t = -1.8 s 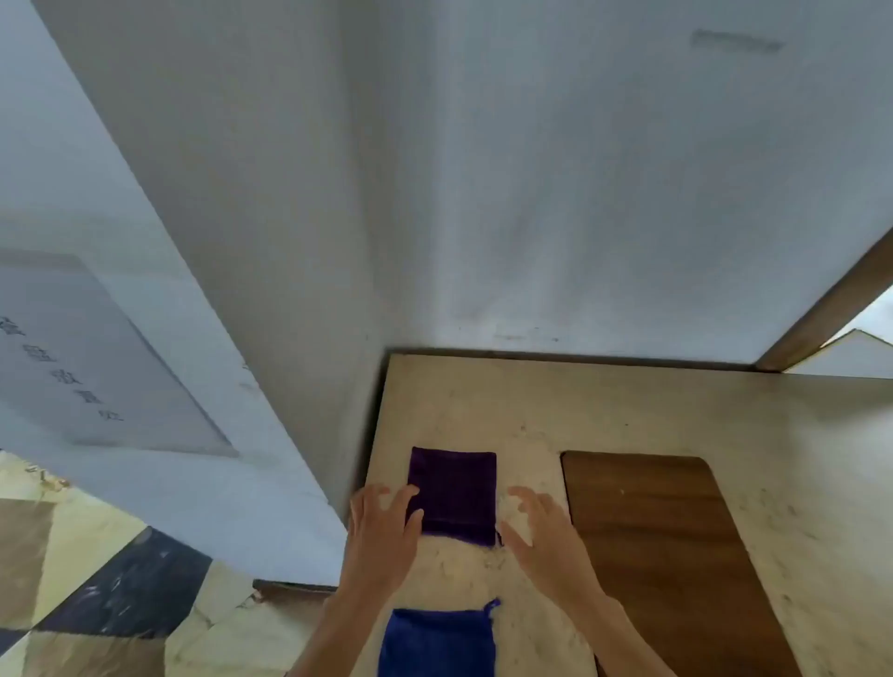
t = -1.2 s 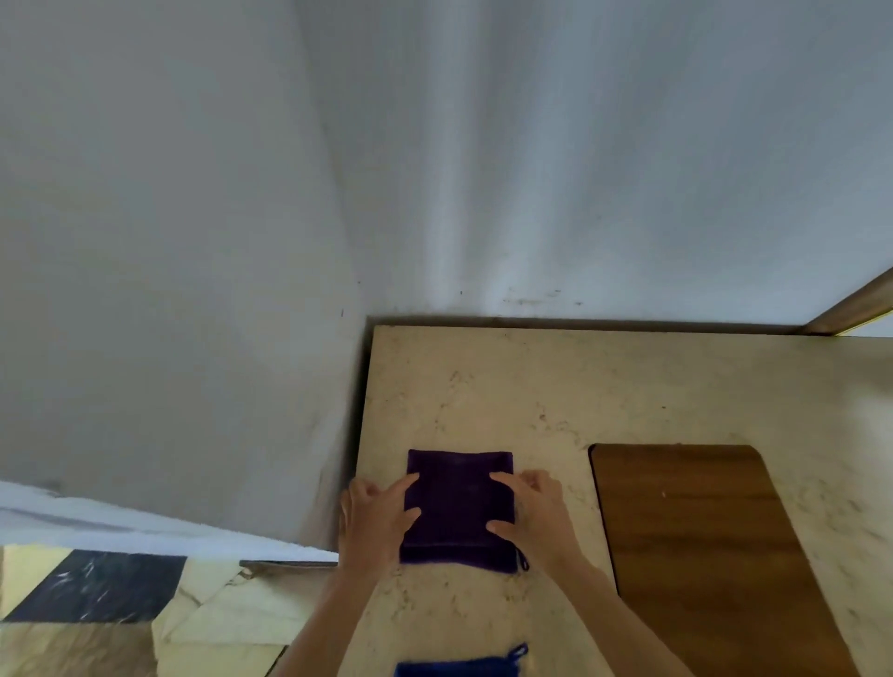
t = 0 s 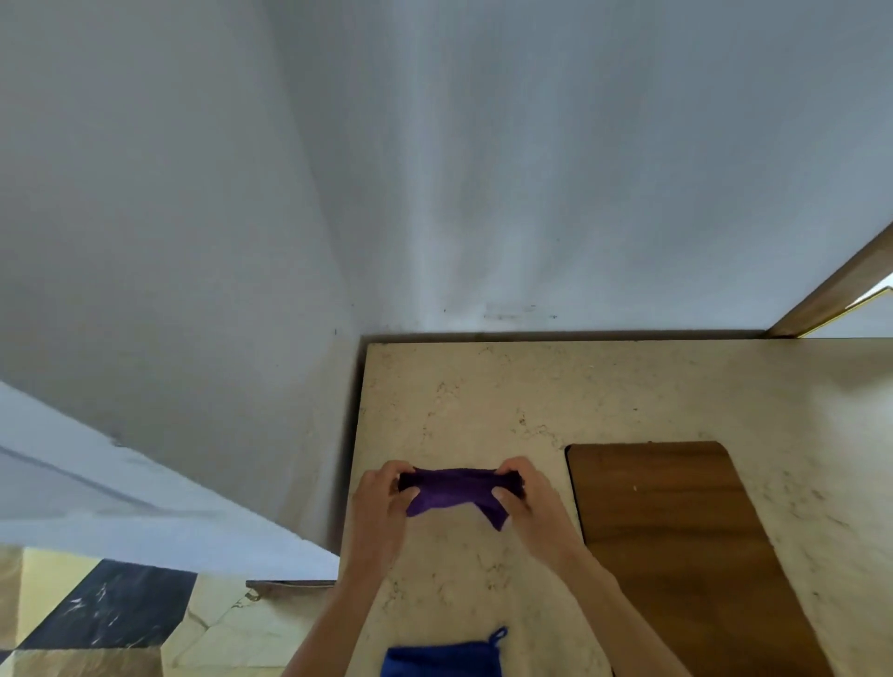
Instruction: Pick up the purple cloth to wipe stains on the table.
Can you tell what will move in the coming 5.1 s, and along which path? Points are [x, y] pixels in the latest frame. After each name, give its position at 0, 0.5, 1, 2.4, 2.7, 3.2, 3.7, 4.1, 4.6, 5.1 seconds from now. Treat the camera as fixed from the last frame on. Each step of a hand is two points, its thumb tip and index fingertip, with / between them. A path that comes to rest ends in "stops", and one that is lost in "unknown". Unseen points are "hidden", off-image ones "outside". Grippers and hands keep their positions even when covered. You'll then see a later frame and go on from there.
purple cloth: [459, 490] [543, 582] outside outside outside outside outside outside outside outside
left hand: [409, 489]/[418, 476] [473, 557]/[487, 548] outside outside outside outside outside outside outside outside
right hand: [499, 487]/[496, 477] [594, 574]/[593, 529] outside outside outside outside outside outside outside outside

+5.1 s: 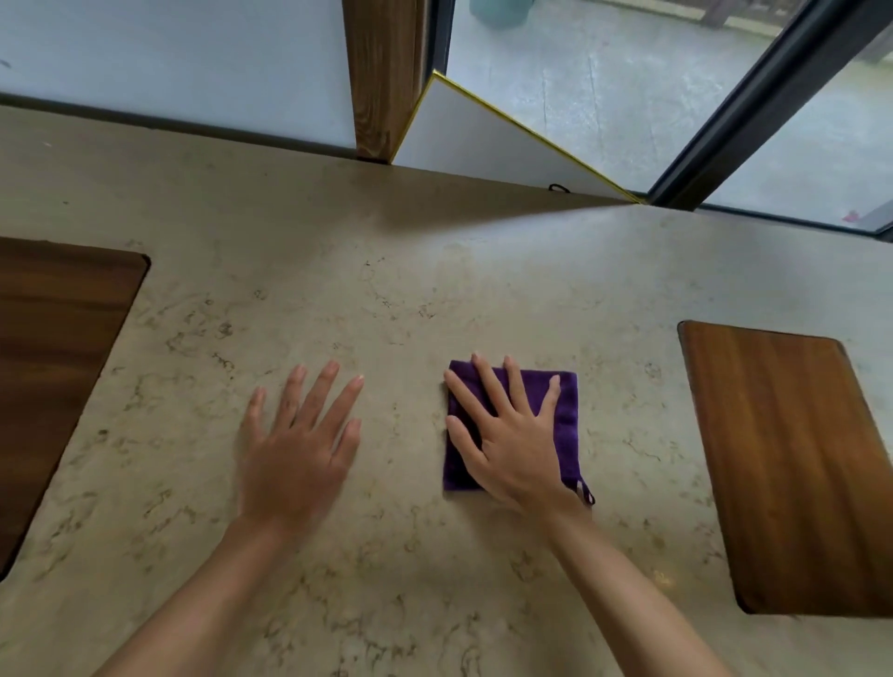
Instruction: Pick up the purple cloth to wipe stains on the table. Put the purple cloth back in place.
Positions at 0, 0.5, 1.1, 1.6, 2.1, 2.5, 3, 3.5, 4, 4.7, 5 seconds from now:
purple cloth: [512, 429] [542, 567] [448, 274] [513, 632] [542, 374] [507, 266] [626, 613] [488, 273] [478, 519] stops
left hand: [347, 424]/[349, 380] [347, 427]/[347, 383] [347, 426]/[350, 379] [344, 430]/[345, 383] [344, 427]/[346, 380] [347, 425]/[348, 379] [347, 428]/[347, 383] [346, 425]/[349, 379] [346, 423]/[348, 376] [443, 521]/[435, 475] [443, 514]/[440, 486]
right hand: [453, 418]/[453, 370] [467, 569]/[467, 505] [396, 259]/[400, 229] [439, 648]/[435, 576] [487, 357]/[487, 315] [460, 249]/[462, 221] [561, 602]/[561, 536] [439, 257]/[441, 228] [408, 508]/[419, 448] [520, 541]/[522, 494] [524, 528]/[525, 499]

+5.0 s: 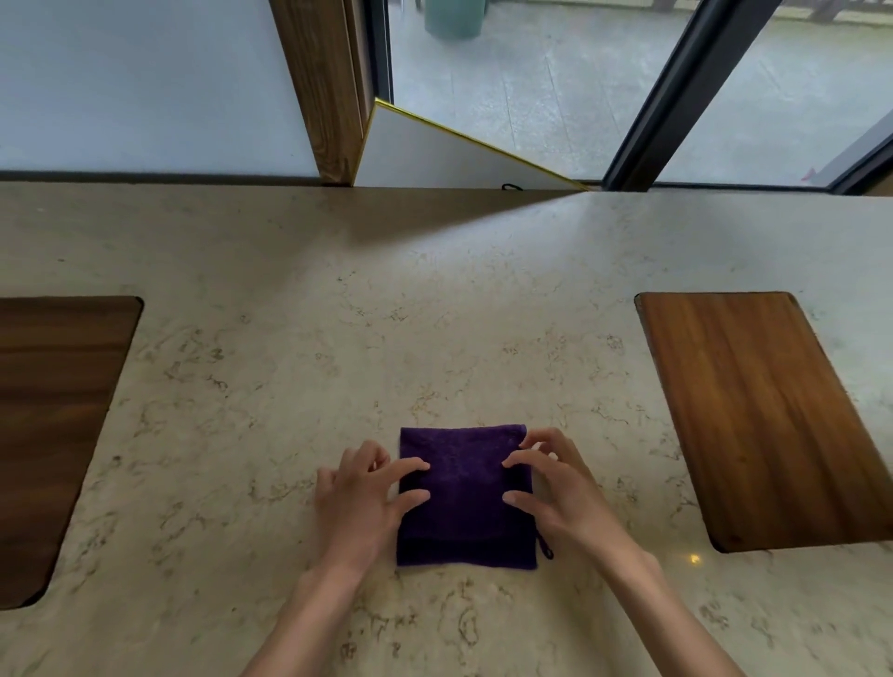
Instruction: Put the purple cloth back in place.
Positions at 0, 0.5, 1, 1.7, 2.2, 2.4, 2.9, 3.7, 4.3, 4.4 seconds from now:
purple cloth: [466, 497] [468, 495] [504, 439] [32, 632] hidden hidden outside outside outside outside
left hand: [429, 494]/[425, 469] [426, 473]/[425, 460] [402, 403]/[428, 407] unknown
right hand: [505, 497]/[502, 471] [513, 470]/[515, 462] [589, 402]/[594, 394] [423, 328]/[404, 332] unknown

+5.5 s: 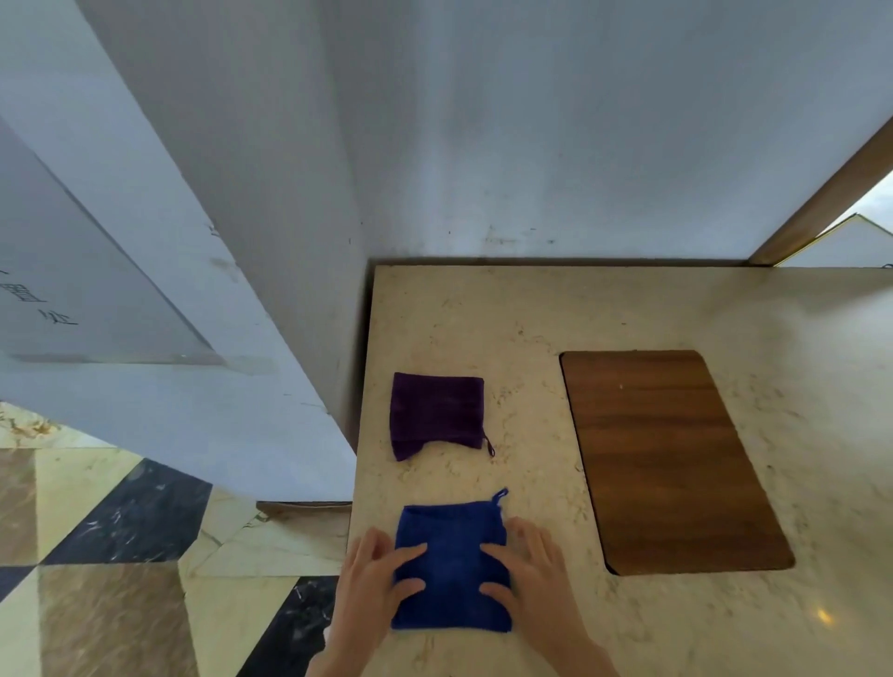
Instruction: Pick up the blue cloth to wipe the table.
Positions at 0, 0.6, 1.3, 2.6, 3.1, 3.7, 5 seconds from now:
blue cloth: [452, 565] [462, 543] outside outside outside outside [863, 367]
left hand: [421, 582]/[424, 548] [423, 534]/[426, 529] outside outside outside outside [829, 411]/[811, 382]
right hand: [478, 580]/[478, 544] [504, 547]/[499, 549] outside outside outside outside [852, 369]/[835, 342]

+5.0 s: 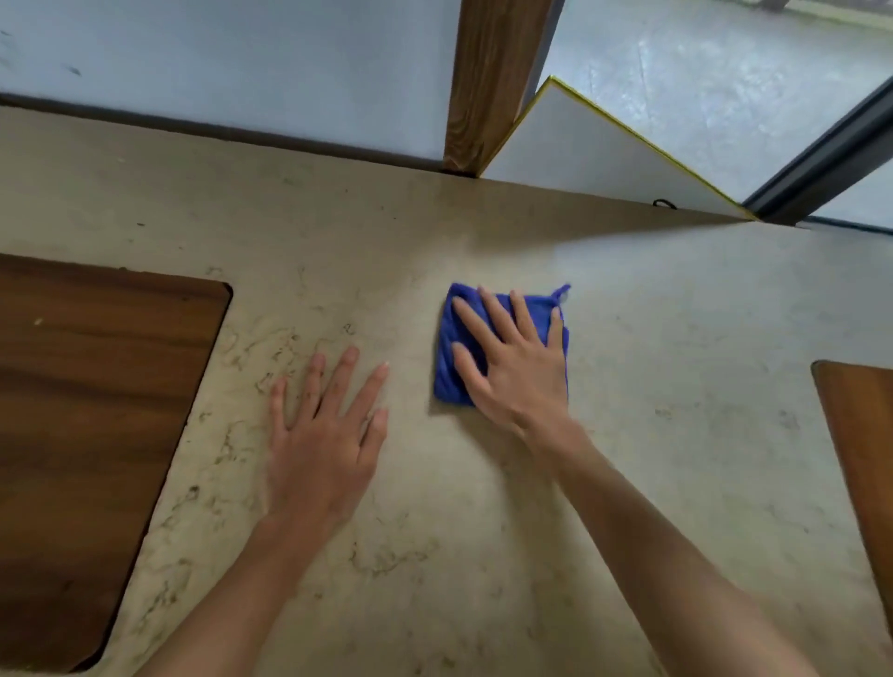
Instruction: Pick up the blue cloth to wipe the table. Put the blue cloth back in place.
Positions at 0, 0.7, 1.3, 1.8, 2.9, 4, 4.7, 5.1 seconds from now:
blue cloth: [501, 348] [577, 274] [627, 498] [774, 585] [799, 620] [602, 501] [598, 491] [672, 503]
left hand: [376, 409]/[374, 359] [377, 411]/[376, 360] [380, 409]/[380, 361] [373, 405]/[372, 362] [375, 404]/[373, 362] [388, 416]/[388, 367] [564, 491]/[556, 461] [611, 477]/[641, 477]
right hand: [459, 348]/[462, 300] [546, 262]/[550, 231] [586, 492]/[589, 438] [734, 572]/[720, 513] [755, 602]/[741, 539] [632, 476]/[627, 442] [629, 495]/[637, 480] [724, 486]/[723, 477]

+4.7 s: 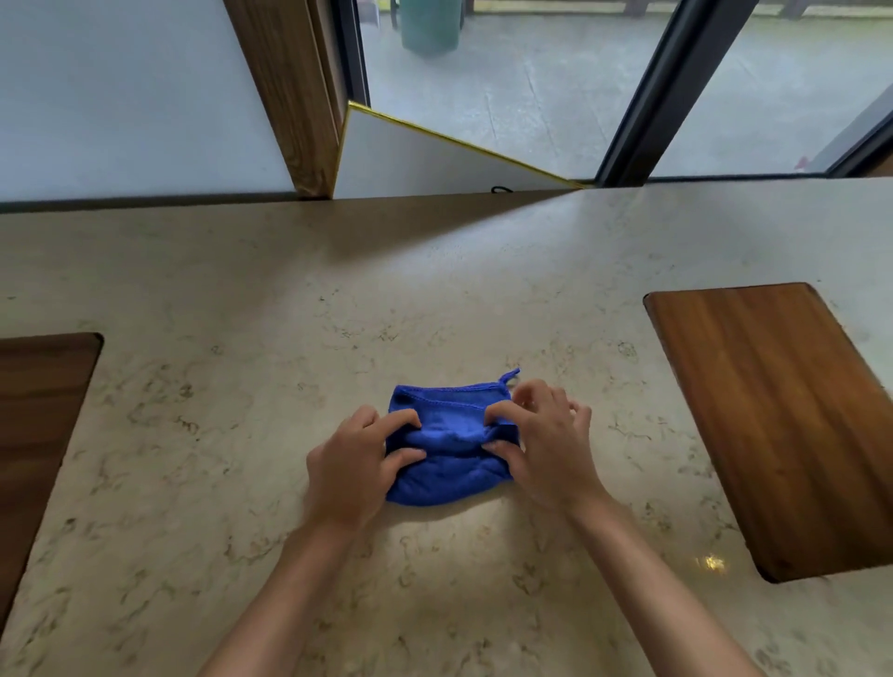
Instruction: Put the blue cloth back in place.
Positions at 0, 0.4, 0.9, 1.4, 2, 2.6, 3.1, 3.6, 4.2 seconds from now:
blue cloth: [451, 442] [458, 424] hidden hidden hidden hidden outside outside outside
left hand: [423, 451]/[412, 425] [411, 415]/[420, 405] unknown
right hand: [486, 443]/[490, 427] [516, 403]/[512, 395] unknown

